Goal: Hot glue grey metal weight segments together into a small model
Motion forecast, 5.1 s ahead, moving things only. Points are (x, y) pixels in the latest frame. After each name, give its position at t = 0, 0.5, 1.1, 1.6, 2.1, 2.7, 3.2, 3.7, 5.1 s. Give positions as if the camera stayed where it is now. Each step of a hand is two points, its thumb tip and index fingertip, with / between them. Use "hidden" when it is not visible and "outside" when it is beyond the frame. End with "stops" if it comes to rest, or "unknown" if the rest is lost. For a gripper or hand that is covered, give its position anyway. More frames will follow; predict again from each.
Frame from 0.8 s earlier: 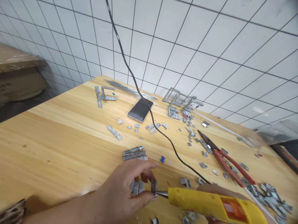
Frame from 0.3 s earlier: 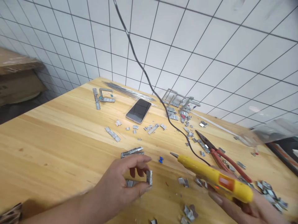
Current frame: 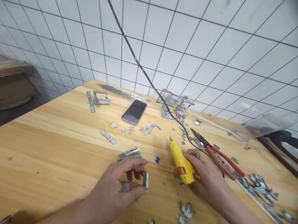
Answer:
yellow hot glue gun: (183, 163) (176, 148) stops
small grey metal weight segment: (146, 180) (148, 185) (151, 193) (151, 191) (150, 196) (155, 212) (143, 193) stops
left hand: (141, 187)/(147, 164) (144, 192)/(148, 165) (156, 205)/(151, 165) (154, 206)/(150, 162) (147, 201)/(146, 154) outside/(153, 166) (123, 194)/(131, 194) (126, 195)/(132, 194) (124, 194)/(132, 190)
right hand: (188, 169)/(179, 156) (188, 149)/(174, 141) (150, 207)/(152, 185) (154, 205)/(152, 186) (152, 208)/(151, 192) outside/(150, 204) (149, 196)/(141, 192) (148, 199)/(140, 187) (151, 196)/(145, 194)

